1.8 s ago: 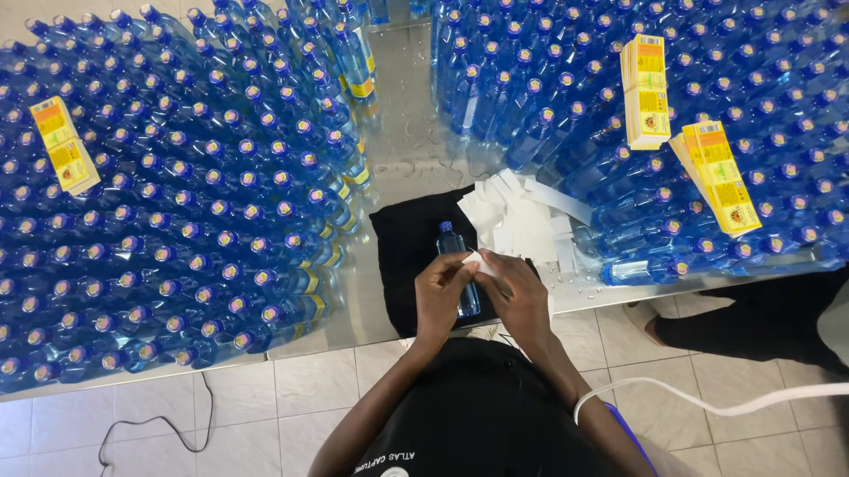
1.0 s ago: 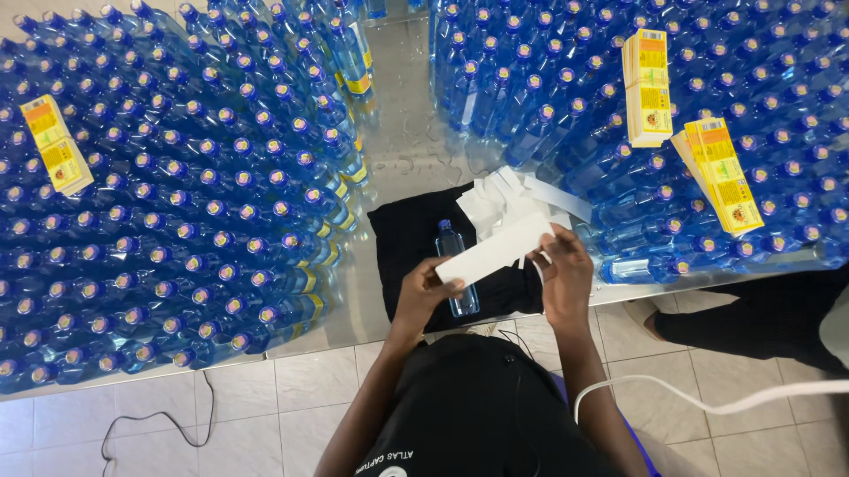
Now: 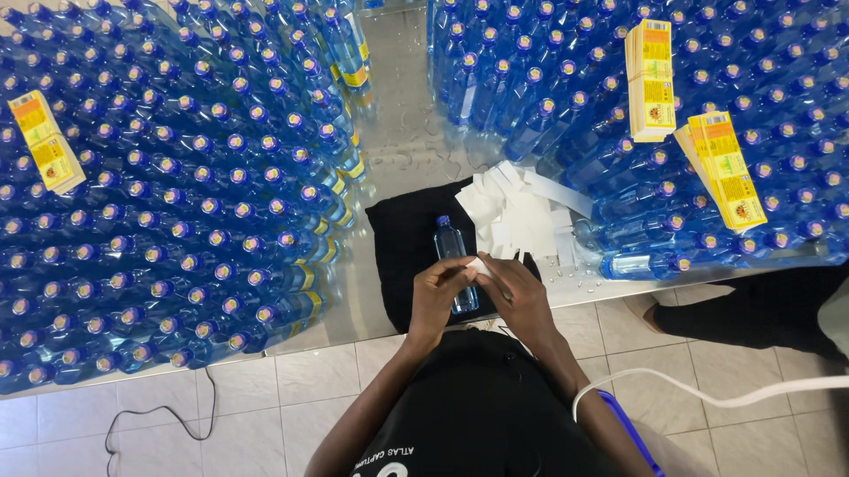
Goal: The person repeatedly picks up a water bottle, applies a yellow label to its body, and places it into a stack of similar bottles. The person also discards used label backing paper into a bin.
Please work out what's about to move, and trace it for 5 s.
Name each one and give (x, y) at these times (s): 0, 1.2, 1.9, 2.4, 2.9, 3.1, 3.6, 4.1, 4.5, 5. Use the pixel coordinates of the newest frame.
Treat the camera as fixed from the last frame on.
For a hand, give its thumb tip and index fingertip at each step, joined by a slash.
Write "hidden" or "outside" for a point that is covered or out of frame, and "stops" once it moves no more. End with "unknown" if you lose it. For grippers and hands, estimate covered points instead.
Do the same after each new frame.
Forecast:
yellow bottle label: (478, 266) (461, 260) (480, 273) (496, 257) (529, 268) (540, 272) (646, 297) (525, 258) (435, 262) (457, 294)
white label backing sheet: hidden (462, 261) (479, 276) (498, 256) (527, 265) (540, 260) (528, 195) (527, 195) hidden hidden
left hand: (476, 277)/(475, 267) (438, 249)/(431, 239) (481, 263)/(472, 244) (468, 268)/(479, 251) (523, 259)/(532, 259) (533, 252)/(540, 256) (509, 163)/(496, 157) (488, 279)/(503, 263) (427, 283)/(424, 272) (444, 304)/(439, 313)
right hand: (480, 285)/(481, 264) (524, 305)/(519, 304) (504, 271)/(496, 262) (521, 261)/(512, 256) (531, 270)/(523, 266) (551, 269)/(543, 262) (680, 311)/(674, 303) (506, 270)/(504, 255) (481, 298)/(474, 294) (478, 295)/(485, 293)

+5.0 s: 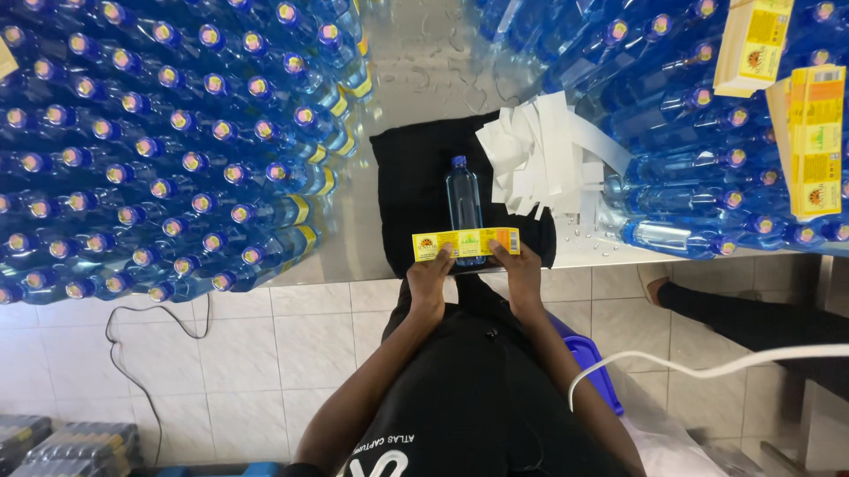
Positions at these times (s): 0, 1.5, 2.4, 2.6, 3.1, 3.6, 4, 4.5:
blue water bottle: (466, 212) (466, 212) (467, 213) (452, 219) (463, 205) (507, 175) (487, 216) (402, 209)
yellow bottle label: (466, 244) (465, 244) (487, 241) (484, 242) (479, 247) (442, 203) (444, 242) (396, 236)
left hand: (452, 254)/(444, 261) (455, 253)/(444, 255) (448, 228)/(433, 215) (461, 220)/(441, 208) (487, 229)/(451, 194) (490, 273)/(469, 229) (468, 262)/(437, 210) (430, 251)/(408, 218)
right hand: (489, 248)/(496, 245) (485, 250)/(492, 247) (477, 271)/(502, 239) (482, 276)/(520, 233) (461, 257)/(491, 206) (466, 230)/(482, 191) (438, 260)/(458, 215) (397, 253)/(405, 206)

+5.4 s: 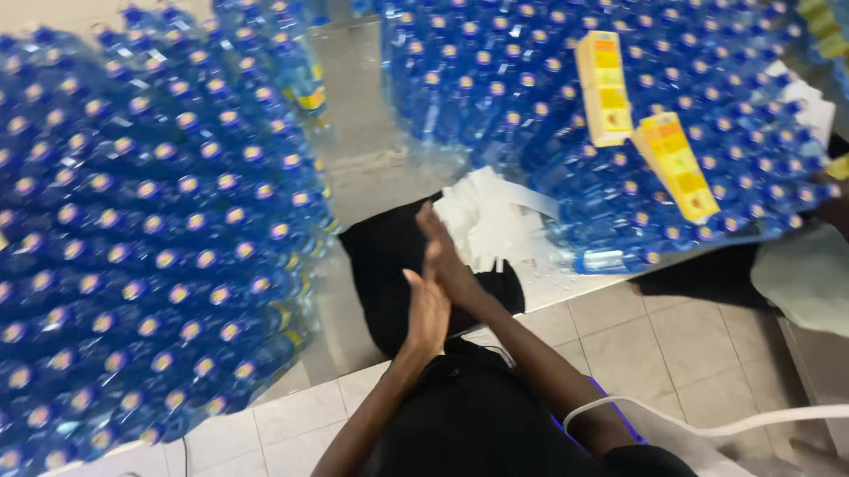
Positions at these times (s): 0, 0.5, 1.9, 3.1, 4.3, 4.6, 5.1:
bunch of white backing papers: (488, 219) (488, 219) (508, 206) (533, 212) (593, 205) (714, 291) outside
left hand: (408, 273)/(435, 248) (457, 237)/(442, 209) (528, 214)/(514, 211) (549, 231)/(512, 224) (532, 276)/(527, 262) (513, 288)/(513, 270) (464, 348)/(460, 311)
right hand: (428, 255)/(422, 218) (443, 311)/(434, 296) (517, 220)/(527, 203) (540, 234)/(554, 222) (570, 223)/(572, 237) (647, 300)/(670, 287) outside

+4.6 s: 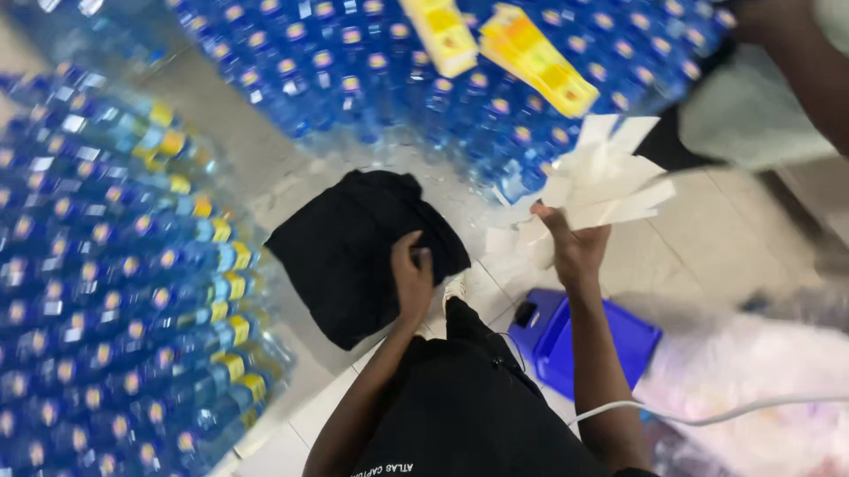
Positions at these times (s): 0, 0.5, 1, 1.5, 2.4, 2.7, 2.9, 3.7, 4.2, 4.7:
bunch of white backing papers: (600, 179) outside outside (563, 395) hidden hidden hidden hidden hidden hidden
blue water bottle: (520, 182) (520, 182) (520, 182) (520, 182) (520, 182) (520, 182) (520, 182) (383, 223) (370, 235) (373, 232)
left hand: (426, 253)/(420, 235) (408, 328)/(392, 294) (410, 328)/(396, 291) (403, 322)/(386, 284) (411, 317)/(384, 296) (420, 314)/(398, 290) (418, 312)/(398, 290) (384, 240)/(366, 238) (393, 246)/(347, 249) (385, 249)/(348, 244)
right hand: (541, 215)/(559, 193) outside outside (564, 380)/(562, 364) (587, 329)/(576, 327) (545, 295)/(558, 292) (543, 225)/(552, 217) (379, 255)/(400, 236) (533, 110)/(546, 88) (576, 76)/(577, 66)

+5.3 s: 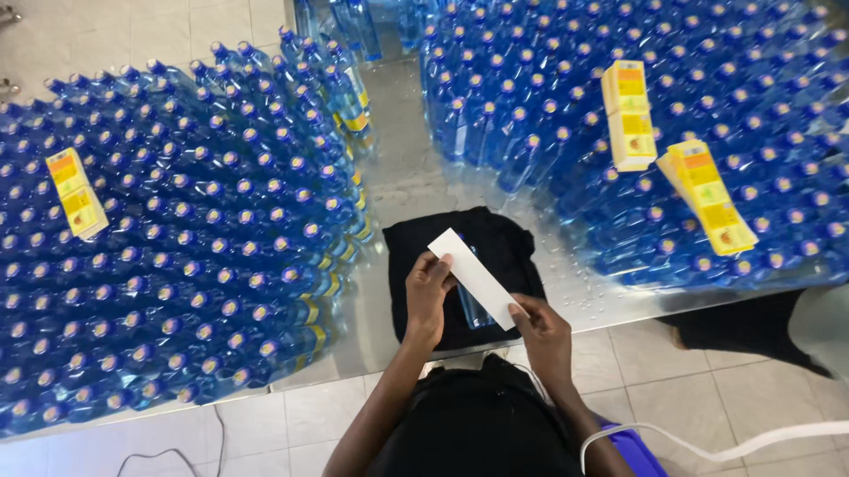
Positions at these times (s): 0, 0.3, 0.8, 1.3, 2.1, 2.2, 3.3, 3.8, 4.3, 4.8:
yellow bottle label: (475, 278) (485, 280) (499, 274) (503, 269) (501, 269) (492, 268) (519, 277) (515, 288) (481, 281) (504, 269)
white label backing sheet: hidden hidden hidden hidden hidden hidden hidden (514, 281) (481, 280) (504, 268)
left hand: (449, 267)/(451, 261) (468, 286)/(470, 285) (484, 275)/(481, 266) (505, 277)/(500, 258) (473, 269)/(469, 251) (453, 259)/(447, 246) (518, 277)/(513, 266) (514, 281)/(513, 269) (476, 260)/(464, 240) (470, 281)/(472, 276)
right hand: (513, 315)/(516, 305) (474, 298)/(487, 276) (490, 288)/(495, 264) (505, 282)/(511, 268) (514, 294)/(520, 257) (527, 296)/(529, 277) (515, 287)/(525, 266) (536, 270)/(528, 264) (547, 275)/(542, 266) (533, 267)/(530, 265)

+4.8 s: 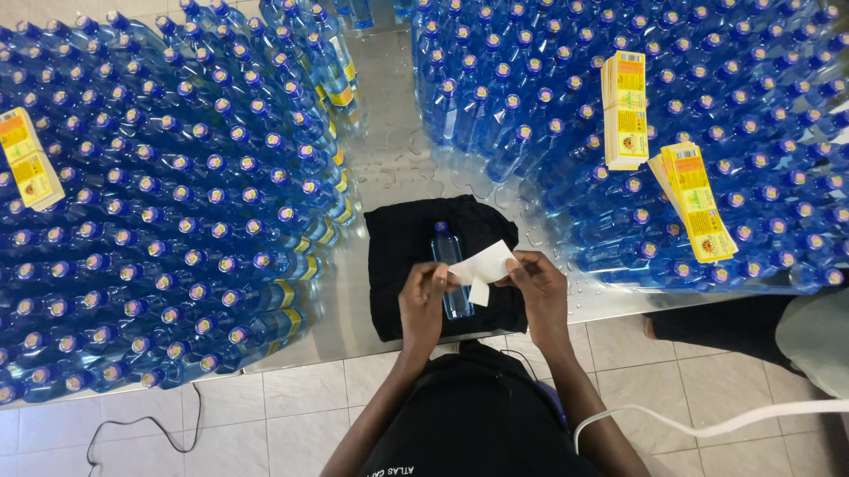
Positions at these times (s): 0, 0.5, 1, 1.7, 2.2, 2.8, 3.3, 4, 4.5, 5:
blue water bottle: (451, 269) (451, 269) (451, 269) (451, 269) (451, 269) (451, 269) (451, 269) (451, 269) (445, 264) (411, 279)
yellow bottle label: (482, 265) (500, 286) (574, 297) (513, 266) (439, 263) (452, 296) (452, 300) (453, 301) (456, 295) (454, 291)
white label backing sheet: (482, 265) (489, 282) (503, 248) (545, 250) stops
left hand: (445, 281)/(448, 274) (508, 292)/(516, 277) (477, 219)/(486, 223) (510, 309)/(507, 275) (425, 280)/(420, 271) (430, 308)/(426, 314) (433, 308)/(428, 315) (436, 304)/(430, 311) (435, 304)/(436, 308) (428, 282)/(407, 272)
right hand: (510, 269)/(507, 265) (501, 294)/(500, 288) (613, 334)/(621, 325) (518, 273)/(516, 266) (479, 288)/(467, 288) (472, 299)/(479, 299) (473, 302)/(479, 303) (469, 301)/(476, 303) (458, 315)/(489, 301) (467, 320)/(503, 281)

